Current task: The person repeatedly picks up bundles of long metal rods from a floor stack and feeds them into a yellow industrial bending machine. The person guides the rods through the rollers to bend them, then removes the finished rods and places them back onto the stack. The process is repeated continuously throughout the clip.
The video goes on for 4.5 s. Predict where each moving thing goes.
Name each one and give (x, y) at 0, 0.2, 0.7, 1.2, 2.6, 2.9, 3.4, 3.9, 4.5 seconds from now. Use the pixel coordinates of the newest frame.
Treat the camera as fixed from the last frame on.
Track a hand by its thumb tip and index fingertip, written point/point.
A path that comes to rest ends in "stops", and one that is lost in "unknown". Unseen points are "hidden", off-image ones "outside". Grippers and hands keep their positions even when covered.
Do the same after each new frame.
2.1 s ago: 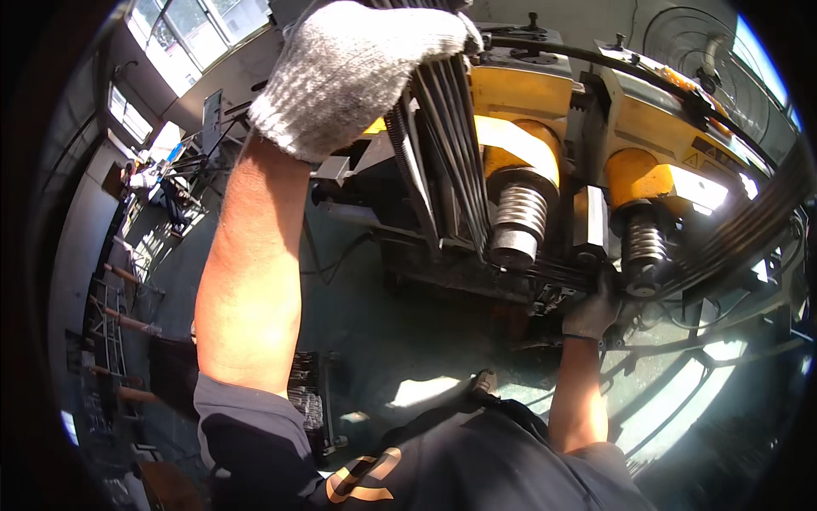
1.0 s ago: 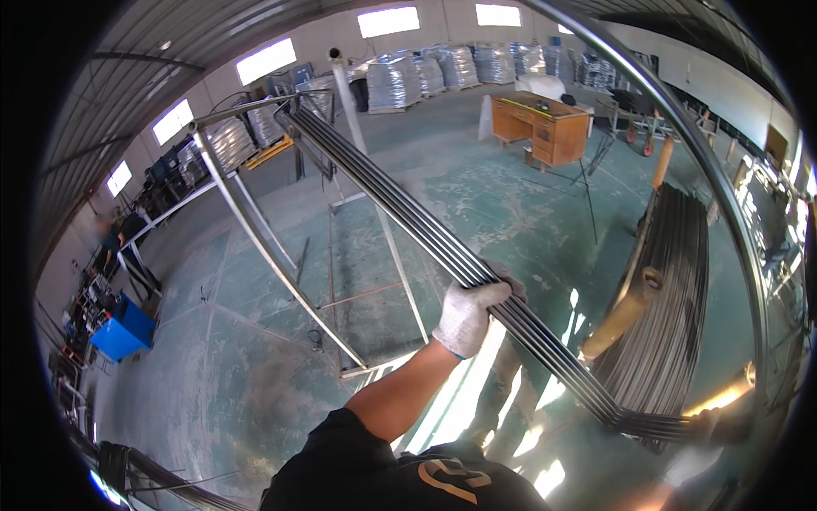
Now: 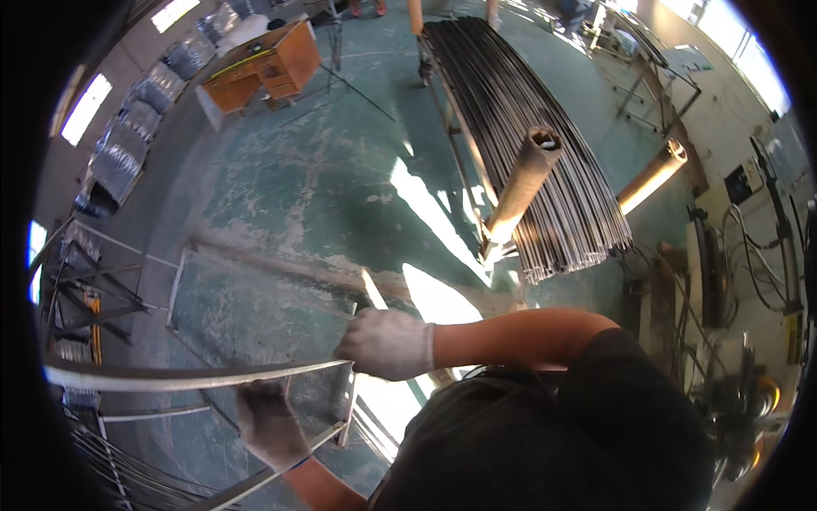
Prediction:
bundle of long metal rods: hidden hidden hidden hidden (571, 256) (645, 301) (734, 365) (743, 384) (725, 405)
left hand: (240, 403)/(243, 382) (325, 310)/(327, 299) (529, 128)/(526, 126) (520, 126)/(518, 130) (594, 220)/(595, 226) (663, 208)/(666, 213) (760, 268)/(760, 271) (752, 249)/(751, 257) (743, 294)/(738, 301)
right hand: (358, 367)/(348, 354) (509, 275)/(512, 261) (574, 234)/(599, 227) (576, 234)/(583, 236) (561, 437)/(564, 439) (614, 497)/(625, 492) (693, 464)/(694, 461) (723, 452)/(722, 448) (717, 439)/(715, 443)

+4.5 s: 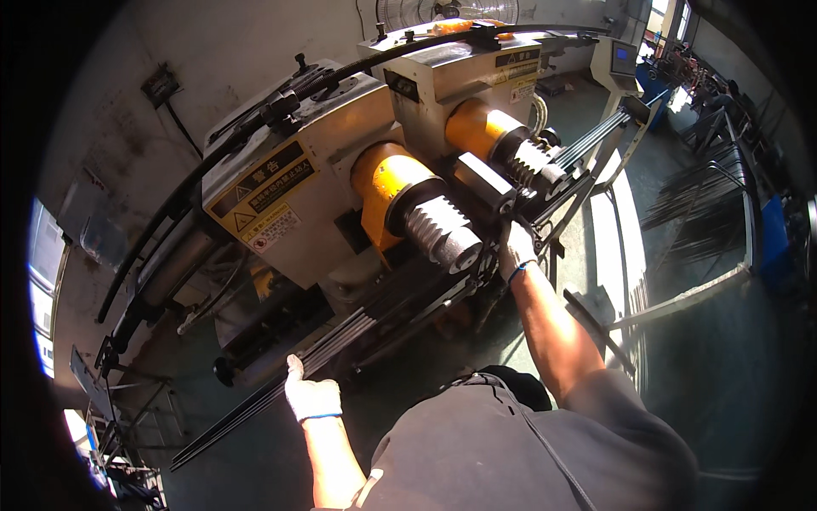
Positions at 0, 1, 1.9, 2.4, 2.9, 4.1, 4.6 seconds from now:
bundle of long metal rods: (453, 272) (452, 257) (422, 281) (217, 404) (206, 419) (452, 240) (452, 240)
left hand: (290, 354)/(302, 350) (261, 369)/(268, 358) (255, 383)/(259, 373) (191, 439)/(189, 434) (184, 437)/(184, 425) (370, 397)/(375, 397) (378, 400)/(379, 400)
right hand: (491, 228)/(490, 221) (511, 216)/(507, 211) (533, 249)/(529, 244) (536, 315)/(529, 320) (507, 342)/(511, 342) (507, 307)/(511, 307) (531, 349)/(540, 354)

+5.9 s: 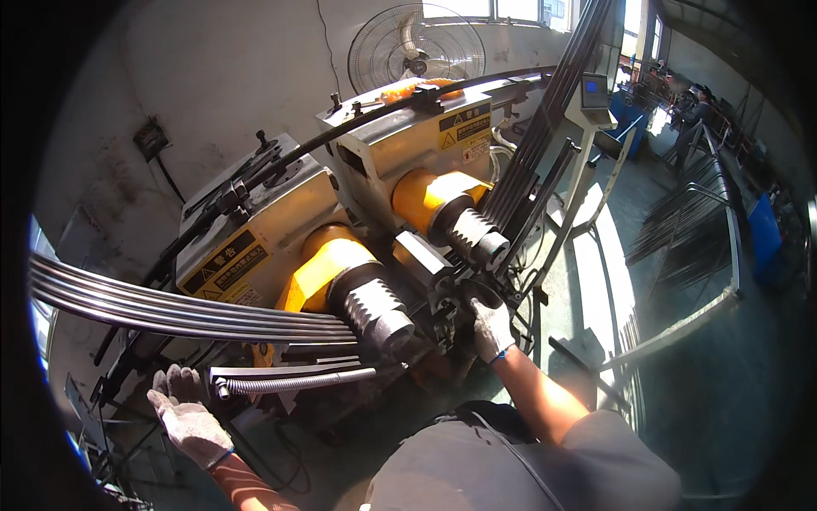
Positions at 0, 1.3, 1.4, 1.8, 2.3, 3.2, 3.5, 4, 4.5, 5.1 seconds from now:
bundle of long metal rods: (428, 307) (436, 304) (432, 306) (433, 300) (432, 300) (434, 297) (427, 302) (419, 291) outside hidden
left hand: (149, 391)/(158, 369) (275, 118)/(261, 100) (272, 121)/(256, 104) (270, 127)/(263, 105) (245, 161)/(253, 144) (238, 176)/(242, 176) (267, 185)/(257, 184) (281, 324)/(274, 342) unknown
right hand: (468, 291)/(460, 285) (450, 255)/(446, 248) (448, 256)/(443, 251) (445, 266)/(443, 248) (448, 259)/(439, 255) (445, 283)/(438, 277) (449, 272)/(439, 276) (476, 291)/(467, 287) (387, 474)/(368, 450) unknown

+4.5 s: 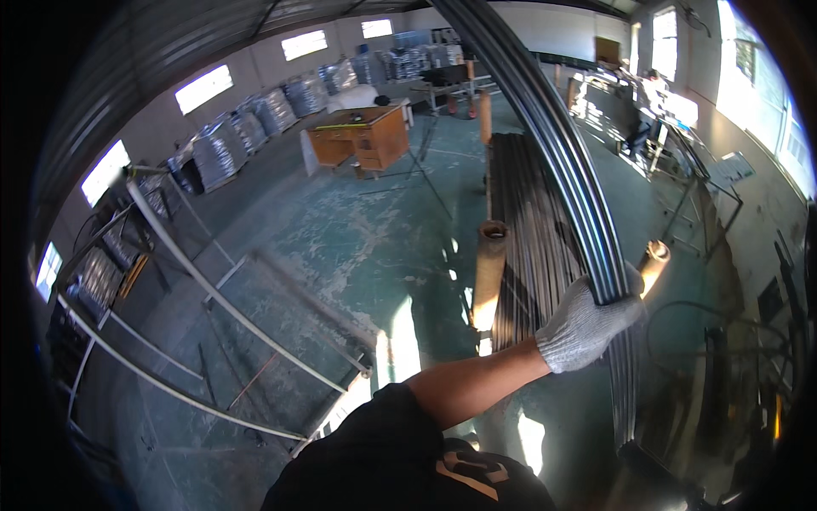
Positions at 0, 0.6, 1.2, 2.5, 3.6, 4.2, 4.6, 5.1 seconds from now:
bundle of long metal rods: (619, 345) (374, 336) (91, 256) hidden hidden hidden hidden hidden
bundle of long metal rods: hidden hidden hidden hidden (526, 268) (553, 302) (559, 340) (651, 453)
left hand: (642, 311)/(643, 292) (265, 299)/(262, 287) (122, 326)/(125, 311) (500, 236)/(500, 232) (510, 242)/(517, 232) (537, 305)/(538, 313) (567, 307)/(568, 312) (694, 324)/(697, 324)
right hand: (692, 479)/(700, 478) (595, 253)/(590, 254) (111, 270)/(114, 260) (519, 345)/(539, 343) (534, 336)/(539, 345) (563, 451)/(570, 464) (542, 509)/outside outside

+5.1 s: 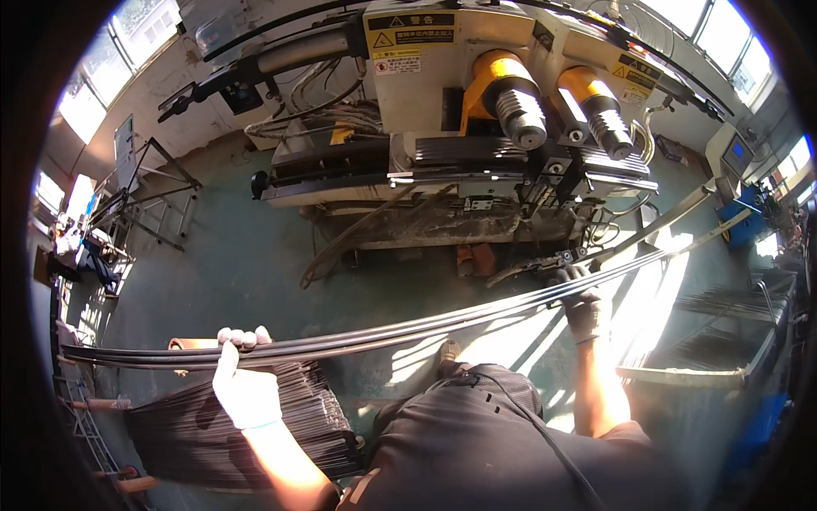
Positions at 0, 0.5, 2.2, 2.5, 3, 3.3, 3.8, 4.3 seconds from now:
bundle of long metal rods: (408, 330) (478, 213) (490, 166) (480, 172) (420, 165) (407, 167) (459, 184) (518, 253)
left hand: (230, 340)/(230, 335) (224, 212)/(233, 206) (309, 160)/(313, 172) (336, 163)/(331, 185) (222, 184)/(231, 177) (191, 190)/(199, 183) (185, 191)/(199, 186) (293, 244)/(310, 237)
right hand: (588, 285)/(585, 270) (597, 209)/(594, 205) (578, 214)/(579, 210) (562, 241)/(564, 229) (549, 282)/(540, 283) (532, 287)/(527, 294) (490, 279)/(489, 289) (524, 279)/(527, 278)

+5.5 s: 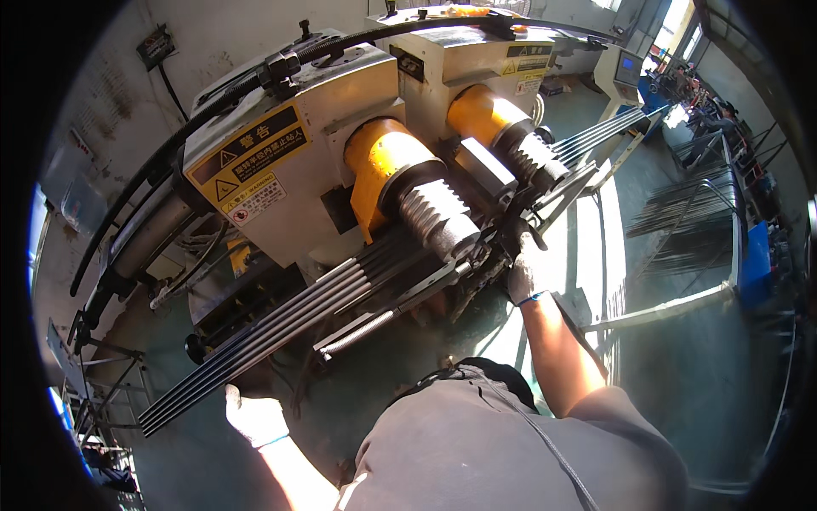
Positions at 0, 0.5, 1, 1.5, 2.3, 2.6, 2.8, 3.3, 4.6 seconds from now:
bundle of long metal rods: (447, 236) (469, 220) (469, 225) (472, 224) (470, 225) (468, 223) (468, 222) (463, 221) (461, 224)
left hand: (224, 382)/(233, 367) (139, 369)/(138, 342) (126, 120)/(129, 98) (390, 2)/outside (407, 5)/outside outside (427, 0)/outside (362, 23)/(350, 23) (335, 54)/(338, 49)
right hand: (525, 229)/(516, 220) (493, 197)/(483, 200) (497, 175)/(486, 174) (488, 188)/(487, 164) (499, 177)/(491, 167) (505, 173)/(493, 166) (505, 173)/(490, 172) (495, 185)/(482, 190) (483, 201)/(476, 193)

